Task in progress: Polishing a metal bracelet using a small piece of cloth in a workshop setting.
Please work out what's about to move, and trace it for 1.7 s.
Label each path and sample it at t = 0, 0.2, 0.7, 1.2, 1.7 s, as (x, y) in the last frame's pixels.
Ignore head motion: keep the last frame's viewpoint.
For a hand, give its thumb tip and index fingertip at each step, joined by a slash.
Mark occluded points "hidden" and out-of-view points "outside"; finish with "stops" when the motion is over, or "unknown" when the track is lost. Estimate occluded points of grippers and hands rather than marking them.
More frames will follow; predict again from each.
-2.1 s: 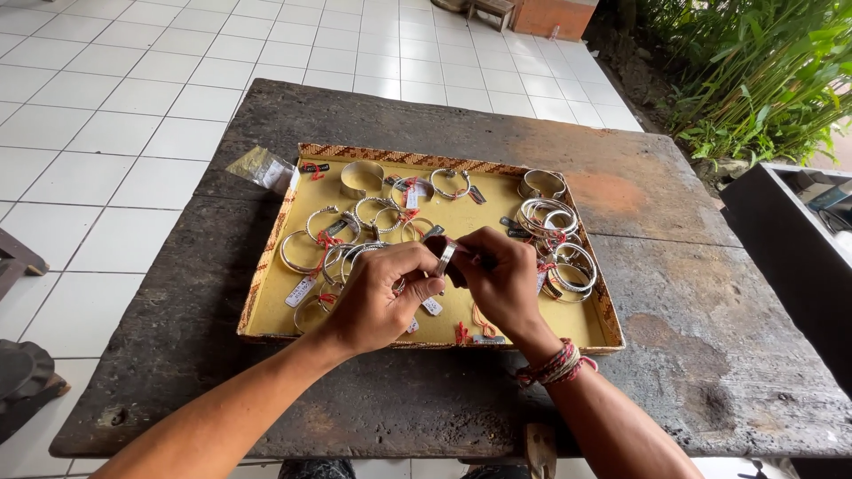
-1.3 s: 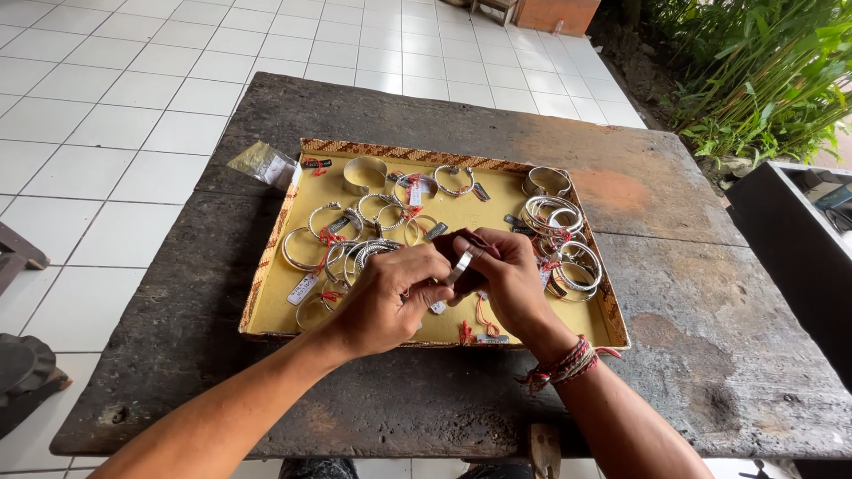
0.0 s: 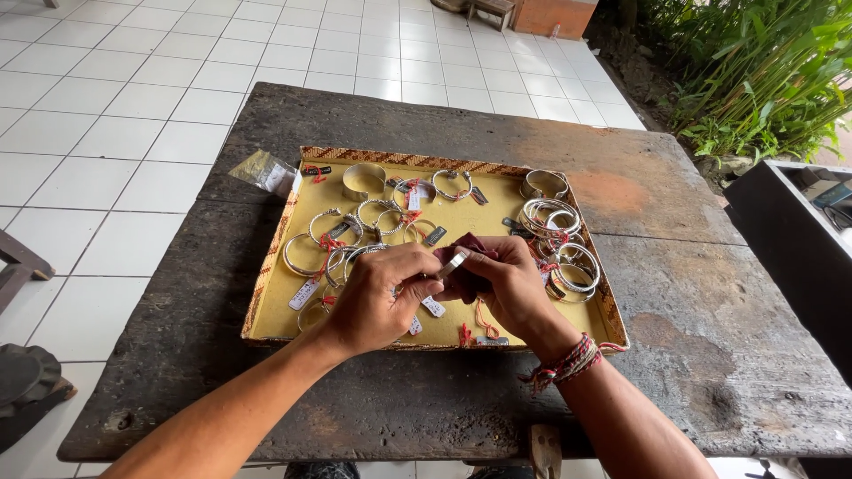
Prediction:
silver bracelet with flower ornament: (450, 266) (451, 264) (440, 250) (463, 278) (455, 270)
small maroon polishing cloth: (462, 267) (461, 266) (460, 266) (457, 258) (452, 250)
left hand: (443, 274)/(447, 285) (443, 273)/(449, 284) (433, 257)/(435, 268) (453, 288)/(456, 297) (452, 278)/(447, 294)
right hand: (453, 246)/(450, 264) (450, 237)/(446, 261) (449, 244)/(441, 257) (437, 259)/(436, 261) (435, 259)/(438, 255)

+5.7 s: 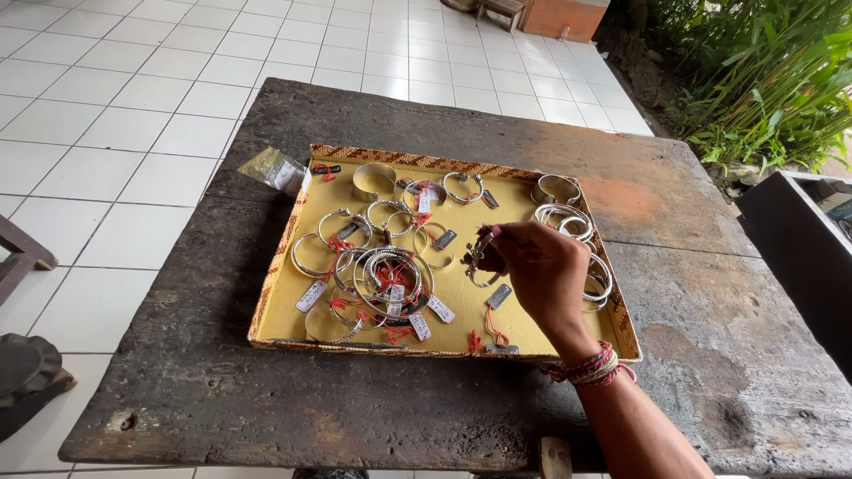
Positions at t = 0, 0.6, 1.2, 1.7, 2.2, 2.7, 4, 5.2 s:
silver bracelet with flower ornament: (479, 261) (469, 252) (453, 257) (450, 264) (446, 257) (449, 262) (441, 261) (449, 268)
small maroon polishing cloth: (490, 250) (481, 249) (469, 256) (458, 266) (461, 260) (460, 257) (455, 266) (461, 266)
left hand: (526, 476)/outside (477, 271)/(454, 250) (450, 268)/(452, 271) (448, 265)/(455, 281) (433, 262)/(443, 272) (439, 268)/(451, 279) (449, 266)/(449, 285) (443, 272)/(449, 290)
right hand: (490, 238)/(488, 230) (494, 234)/(489, 234) (473, 245)/(472, 238) (458, 254)/(443, 249) (472, 257)/(462, 238) (469, 250)/(469, 250) (467, 260)/(457, 254) (468, 262)/(461, 256)

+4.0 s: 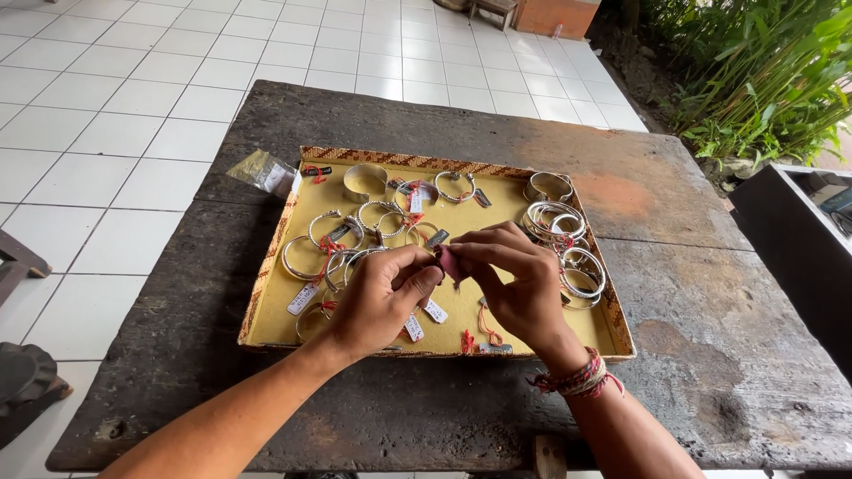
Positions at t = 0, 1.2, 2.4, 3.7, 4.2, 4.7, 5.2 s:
small maroon polishing cloth: (450, 263) (456, 264) (456, 247) (446, 258) stops

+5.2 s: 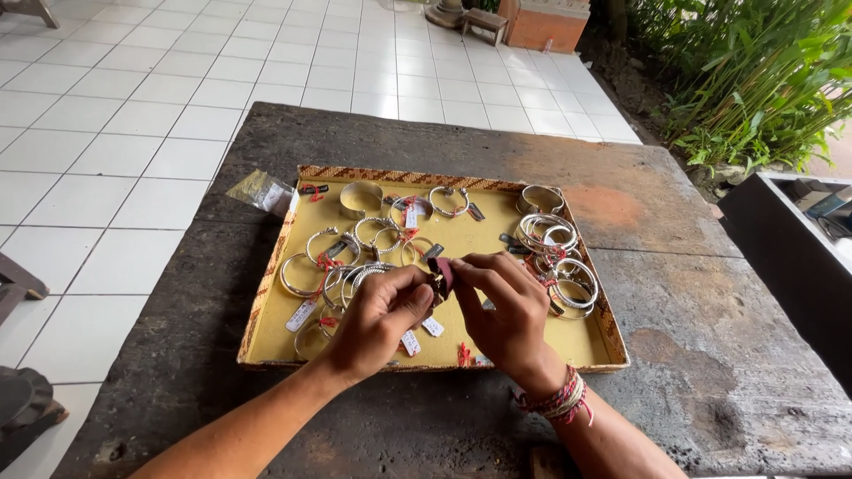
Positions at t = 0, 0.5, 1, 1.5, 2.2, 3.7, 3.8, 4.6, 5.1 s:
silver bracelet with flower ornament: (437, 282) (439, 286) (449, 253) (414, 257) (427, 276) (449, 287) (449, 290) (442, 286) (449, 293)
small maroon polishing cloth: (443, 274) (453, 273) (470, 240) (427, 263) (434, 283) (478, 294) (476, 294) (460, 297) (465, 301)
left hand: (434, 285)/(440, 311) (431, 294)/(428, 316) (444, 264)/(446, 255) (439, 280)/(444, 275) (436, 281)/(435, 290) (431, 289)/(433, 286) (431, 290)/(434, 287) (428, 278)/(438, 280) (434, 282)/(445, 282)
right hand: (454, 265)/(449, 271) (447, 274)/(455, 269) (472, 252)/(467, 247) (433, 275)/(426, 244) (432, 290)/(437, 282) (485, 275)/(460, 290) (483, 282)/(458, 291) (455, 294)/(450, 287) (461, 301)/(460, 309)

